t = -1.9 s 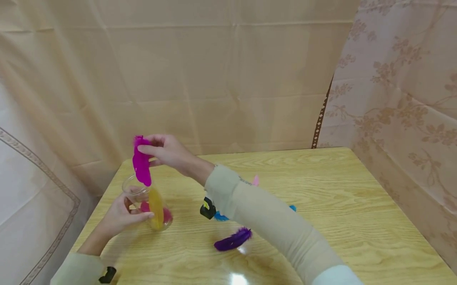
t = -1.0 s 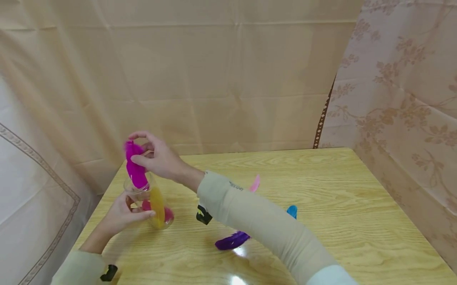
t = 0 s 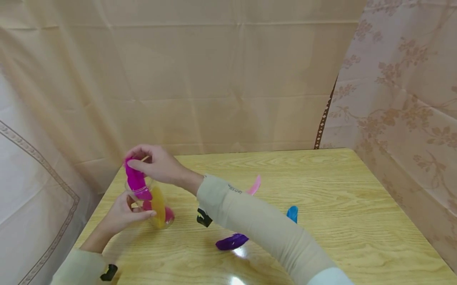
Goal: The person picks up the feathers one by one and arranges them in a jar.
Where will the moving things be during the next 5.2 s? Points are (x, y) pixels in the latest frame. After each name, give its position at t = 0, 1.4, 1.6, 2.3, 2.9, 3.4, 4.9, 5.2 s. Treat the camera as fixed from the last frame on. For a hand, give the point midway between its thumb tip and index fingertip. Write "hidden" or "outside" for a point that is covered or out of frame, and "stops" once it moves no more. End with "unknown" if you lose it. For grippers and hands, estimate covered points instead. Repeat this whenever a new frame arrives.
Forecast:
magenta feather: (136, 179) (140, 183) (140, 184) (155, 209) stops
right hand: (127, 163) (129, 167) (129, 166) (154, 152) (193, 184) (217, 207) (227, 218) (227, 219)

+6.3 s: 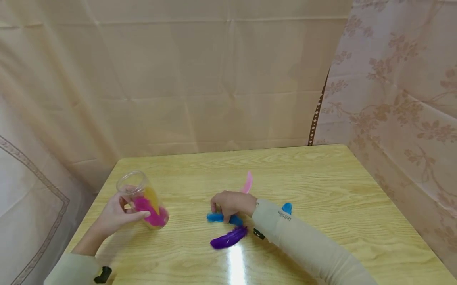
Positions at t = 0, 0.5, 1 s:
blue feather: (225, 218) (224, 221) (214, 215)
right hand: (221, 218) (221, 224) (208, 216)

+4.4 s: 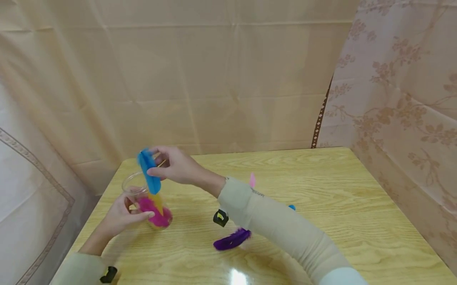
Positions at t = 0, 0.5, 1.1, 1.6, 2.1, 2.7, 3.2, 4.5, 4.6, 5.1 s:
blue feather: (149, 172) (145, 167) (137, 168) (137, 166) (135, 170) (133, 172) (131, 173) (151, 210) stops
right hand: (148, 165) (143, 161) (135, 164) (132, 164) (131, 169) stops

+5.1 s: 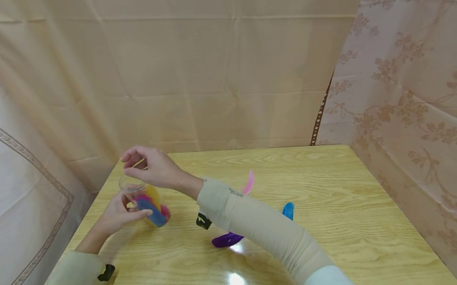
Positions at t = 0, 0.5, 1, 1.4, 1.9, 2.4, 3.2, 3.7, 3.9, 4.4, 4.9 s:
right hand: (125, 169) (125, 169) (128, 167) (135, 172) (149, 173) (173, 197) (214, 236) (220, 239) (220, 239) (228, 246) (226, 246)

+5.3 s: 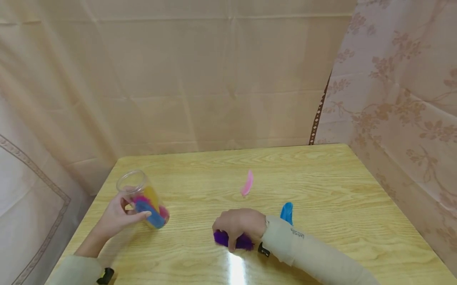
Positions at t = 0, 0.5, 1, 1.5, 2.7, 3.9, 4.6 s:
dark purple feather: (233, 241) (233, 241) (226, 239) (217, 238) (202, 233) (192, 230) (181, 227)
right hand: (227, 246) (225, 244) (217, 240) (207, 238) (190, 232) (180, 228) (167, 224)

